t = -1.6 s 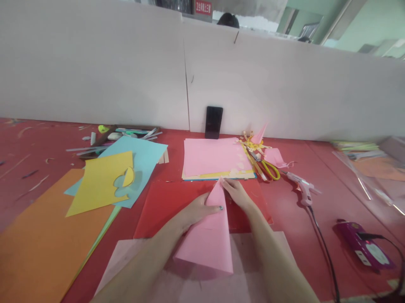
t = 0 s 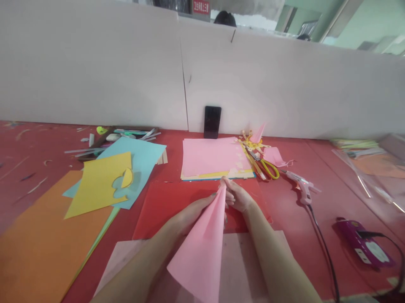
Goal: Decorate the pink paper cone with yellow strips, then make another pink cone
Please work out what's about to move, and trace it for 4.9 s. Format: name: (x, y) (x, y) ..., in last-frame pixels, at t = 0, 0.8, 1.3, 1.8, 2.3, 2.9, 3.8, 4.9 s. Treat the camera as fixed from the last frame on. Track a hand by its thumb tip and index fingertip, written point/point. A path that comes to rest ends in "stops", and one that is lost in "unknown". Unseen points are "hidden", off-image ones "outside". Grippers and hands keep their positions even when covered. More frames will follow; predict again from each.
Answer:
large pink paper cone: (204, 248) (206, 239) (203, 227) (202, 222) (203, 221) stops
pink hot glue gun: (302, 184) (302, 184) (302, 184) (310, 182) (246, 181) (232, 188) (230, 190) (250, 183)
left hand: (216, 191)/(229, 206) (217, 193)/(219, 200) (208, 185)/(210, 193) (205, 183)/(208, 189) (201, 182)/(203, 186) stops
right hand: (226, 179)/(224, 188) (238, 173)/(235, 173) (295, 185)/(299, 182) (302, 191)/(313, 192) (248, 193)/(255, 184) (240, 201)/(246, 189) (241, 202)/(243, 191) (251, 194)/(259, 184)

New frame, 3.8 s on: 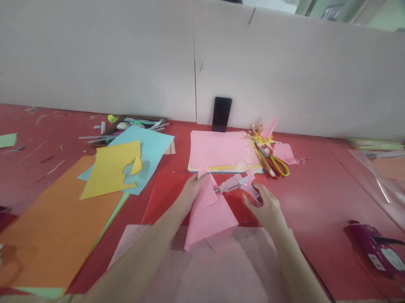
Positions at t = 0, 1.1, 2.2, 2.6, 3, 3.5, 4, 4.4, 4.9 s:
pink hot glue gun: (241, 182) (263, 176) (241, 182) (239, 187) stops
right hand: (247, 197)/(250, 186) (259, 189)/(268, 180) (247, 192)/(250, 184) (248, 196)/(249, 187) stops

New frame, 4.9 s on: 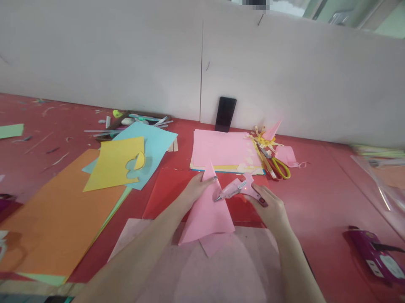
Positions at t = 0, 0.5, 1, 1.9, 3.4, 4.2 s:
large pink paper cone: (208, 213) (210, 213) (210, 214) (211, 221) (209, 225) (210, 224)
pink hot glue gun: (240, 187) (253, 178) (260, 174) (264, 174) (253, 177) (250, 177)
left hand: (216, 178)/(214, 180) (217, 175)/(216, 178) (217, 176)/(218, 177) (219, 177)/(221, 183) (222, 191)/(224, 181) (223, 191)/(226, 181)
right hand: (249, 196)/(250, 187) (255, 190)/(258, 183) (254, 189)/(263, 181) (257, 188)/(267, 181) (251, 191)/(260, 182) (250, 192)/(257, 182)

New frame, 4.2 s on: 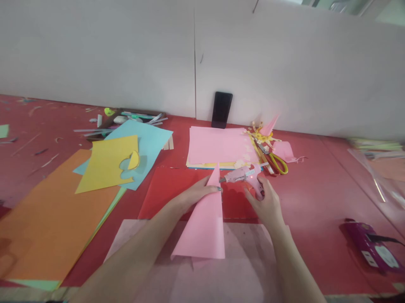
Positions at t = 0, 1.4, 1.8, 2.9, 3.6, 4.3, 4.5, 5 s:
large pink paper cone: (206, 223) (206, 228) (206, 228) (206, 234) stops
pink hot glue gun: (247, 174) (287, 174) (288, 176) (293, 182) stops
left hand: (220, 189)/(222, 179) (223, 195)/(226, 185) (224, 196)/(226, 186) (226, 204)/(230, 190) (227, 204)/(232, 190) (225, 205)/(229, 196) (225, 205)/(230, 193) (225, 205)/(231, 193)
right hand: (247, 189)/(254, 179) (277, 182)/(284, 186) unknown

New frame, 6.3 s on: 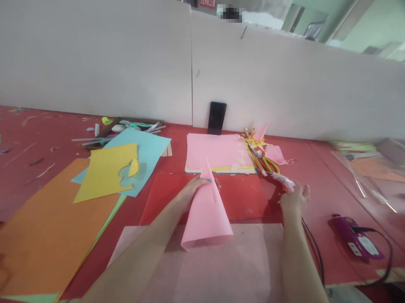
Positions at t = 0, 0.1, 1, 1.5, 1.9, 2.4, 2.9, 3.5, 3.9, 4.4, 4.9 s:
large pink paper cone: (208, 212) (208, 213) (208, 207) stops
left hand: (211, 181)/(216, 176) (209, 179)/(214, 174) (209, 173)/(213, 166) (210, 173)/(213, 170) (211, 174)/(215, 172) stops
right hand: (288, 192)/(292, 180) (285, 185)/(287, 176) (213, 181)/(206, 178) (222, 175)/(218, 178) (216, 182)/(216, 183) (221, 178)/(221, 180) (218, 183)/(218, 185) (218, 183)/(218, 183) (218, 183)/(219, 185) (222, 181)/(222, 183) (218, 184)/(218, 185)

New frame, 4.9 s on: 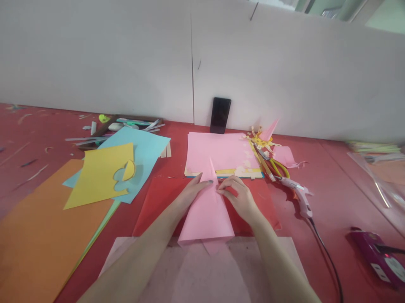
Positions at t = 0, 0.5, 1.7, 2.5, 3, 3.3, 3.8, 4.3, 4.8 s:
large pink paper cone: (208, 214) (207, 214) (209, 213) (209, 211) (209, 200) (203, 183) (211, 182) (214, 175) (214, 176)
left hand: (214, 181)/(217, 176) (214, 181)/(216, 176) (213, 181)/(217, 176) (213, 182)/(217, 177) (201, 172)/(207, 169) (187, 167)/(190, 160) (200, 172)/(199, 161) (206, 177)/(202, 163) (206, 176)/(202, 164)
right hand: (220, 191)/(220, 192) (228, 184)/(227, 187) (216, 194)/(207, 186) (215, 200)/(208, 190) (232, 178)/(220, 180) (248, 177)/(236, 190) (225, 184)/(221, 179) (222, 187)/(217, 181) (222, 188)/(219, 176)

